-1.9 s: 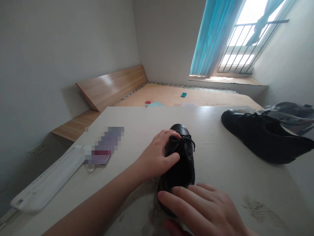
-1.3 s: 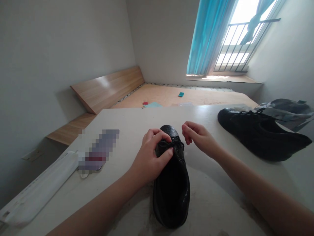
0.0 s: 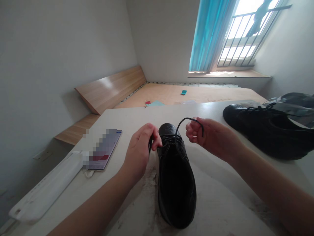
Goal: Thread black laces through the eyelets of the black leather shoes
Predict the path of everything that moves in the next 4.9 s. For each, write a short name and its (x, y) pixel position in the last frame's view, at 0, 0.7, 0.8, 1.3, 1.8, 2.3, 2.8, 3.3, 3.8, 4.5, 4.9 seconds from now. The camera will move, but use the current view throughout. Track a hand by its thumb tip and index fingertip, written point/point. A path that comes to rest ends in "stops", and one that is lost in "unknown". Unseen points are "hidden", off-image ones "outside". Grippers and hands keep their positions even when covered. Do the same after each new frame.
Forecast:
black shoelace: (176, 134) (184, 136) (182, 138) (178, 142) (181, 139) (173, 144) (173, 139) (173, 138) (173, 140) (172, 137) (170, 137)
left hand: (152, 123)/(156, 139) (172, 147)/(173, 148) (171, 149)/(173, 147) (169, 133)/(165, 145) (165, 143)/(156, 163) (159, 132)/(163, 134) (164, 141)/(163, 143) (162, 143)/(163, 145) (162, 143)/(162, 144) (165, 134)/(165, 140) (158, 133)/(167, 123)
right hand: (194, 117)/(199, 128) (189, 126)/(189, 141) (181, 139)/(182, 148) (176, 155)/(174, 152) (222, 122)/(224, 142) (197, 126)/(192, 166) (180, 143)/(180, 144) (183, 141)/(183, 145) (182, 141)/(182, 143) (178, 139)/(179, 141) (181, 136)/(184, 138)

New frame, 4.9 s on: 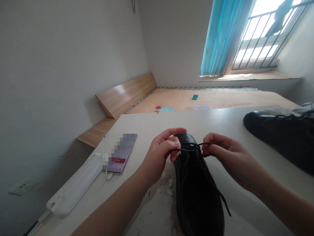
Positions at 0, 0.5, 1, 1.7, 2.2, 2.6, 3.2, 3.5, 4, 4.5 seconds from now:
black shoelace: (190, 147) (190, 146) (193, 147) (198, 152) (195, 151) (202, 156) (193, 151) (194, 149) (192, 149) (191, 148)
left hand: (178, 142)/(186, 132) (174, 145)/(177, 141) (189, 146)/(178, 159) (187, 156)/(179, 176) (183, 154)/(188, 167) (193, 159)/(200, 153) (191, 155)/(186, 151) (148, 131)/(156, 131) (178, 148)/(179, 146) (180, 144)/(180, 148)
right hand: (201, 146)/(204, 148) (204, 138)/(206, 134) (200, 149)/(211, 164) (242, 137)/(240, 166) (201, 163)/(210, 167) (204, 160)/(208, 161) (198, 162)/(207, 164) (248, 117)/(253, 141) (207, 147)/(203, 138) (201, 152)/(201, 153)

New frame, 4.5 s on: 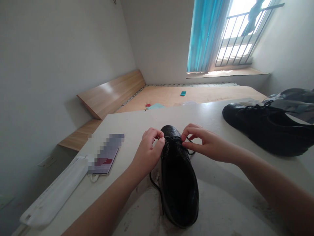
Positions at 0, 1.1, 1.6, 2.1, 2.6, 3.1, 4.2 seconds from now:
black shoelace: (174, 140) (172, 138) (175, 139) (174, 137) (173, 139) (176, 136) (181, 144)
left hand: (163, 138)/(163, 141) (163, 139)/(162, 136) (165, 134)/(162, 143) (150, 127)/(142, 140) (162, 141)/(161, 140) (159, 131)/(159, 140) (196, 203)/(181, 204)
right hand: (183, 143)/(183, 144) (183, 133)/(184, 133) (185, 139)/(186, 143) (209, 111)/(216, 121) (182, 148)/(188, 151) (198, 123)/(194, 127) (204, 162)/(176, 155)

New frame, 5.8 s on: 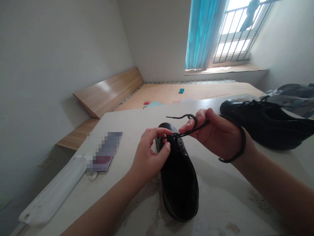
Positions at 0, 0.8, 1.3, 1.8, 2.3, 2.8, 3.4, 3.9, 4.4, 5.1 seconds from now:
black shoelace: (192, 130) (200, 136) (194, 150) (187, 146) (177, 126) (185, 124) (181, 136) (177, 135) (189, 141) (194, 132)
left hand: (166, 144)/(170, 135) (163, 140)/(168, 131) (165, 135)/(165, 137) (161, 130)/(165, 139) (145, 124)/(144, 133) (158, 134)/(155, 142) (160, 132)/(161, 139) (153, 127)/(152, 138) (159, 129)/(158, 140) (176, 150)/(183, 143)
right hand: (207, 106)/(201, 123) (198, 114)/(197, 119) (221, 143)/(193, 141) (179, 135)/(179, 139) (190, 125)/(198, 129) (208, 99)/(211, 110) (187, 124)/(191, 130) (184, 134)/(196, 140) (193, 115)/(203, 124) (195, 112)/(185, 115)

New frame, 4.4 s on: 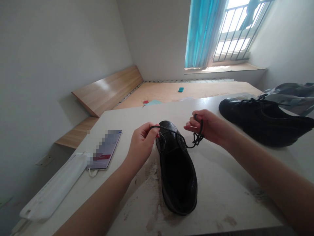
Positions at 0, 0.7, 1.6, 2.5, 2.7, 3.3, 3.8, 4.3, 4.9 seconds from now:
black leather shoe: (177, 167) (179, 168) (179, 168) (179, 179) (179, 179) (179, 179) (182, 176) (182, 173) (181, 177)
black shoelace: (189, 137) (194, 128) (194, 146) (194, 139) stops
black insole: hidden hidden hidden hidden hidden hidden hidden (176, 162) (196, 159)
left hand: (159, 126)/(159, 136) (176, 146)/(182, 139) (167, 142)/(173, 137) (167, 137)/(173, 136) (167, 137)/(173, 136) (167, 137)/(173, 136) (167, 136)/(174, 136) stops
right hand: (192, 112)/(202, 121) (195, 109)/(185, 112) (188, 141)/(180, 130) unknown

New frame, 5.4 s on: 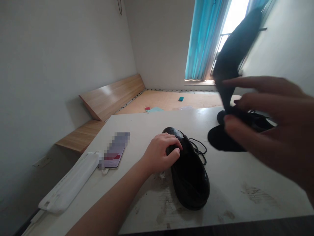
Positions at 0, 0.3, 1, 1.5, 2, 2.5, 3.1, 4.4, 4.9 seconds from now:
black leather shoe: (188, 169) (184, 179) (189, 172) (189, 172) (189, 172) (189, 172) (189, 172) (179, 156) (141, 122)
black shoelace: (199, 149) (199, 149) (199, 149) (199, 149) (192, 146) (230, 119) (177, 112) (176, 128) (176, 128)
black insole: (235, 62) (176, 139) (175, 141) (175, 141) (176, 140) (173, 137) (174, 138) (167, 123) (129, 112)
left hand: (178, 150)/(183, 152) (166, 133)/(166, 144) (167, 136)/(160, 142) (165, 137)/(164, 129) (179, 145)/(173, 155) (173, 136)/(170, 147) (170, 136)/(172, 146) (166, 135)/(174, 135) (168, 137)/(175, 135)
right hand: (219, 123)/(222, 134) (179, 162)/(179, 162) (187, 159)/(179, 150) (194, 145)/(184, 145) (195, 151)/(196, 153) (221, 89)/(234, 111) (178, 87)/(181, 102) (182, 171)/(182, 162) (154, 129)/(153, 117)

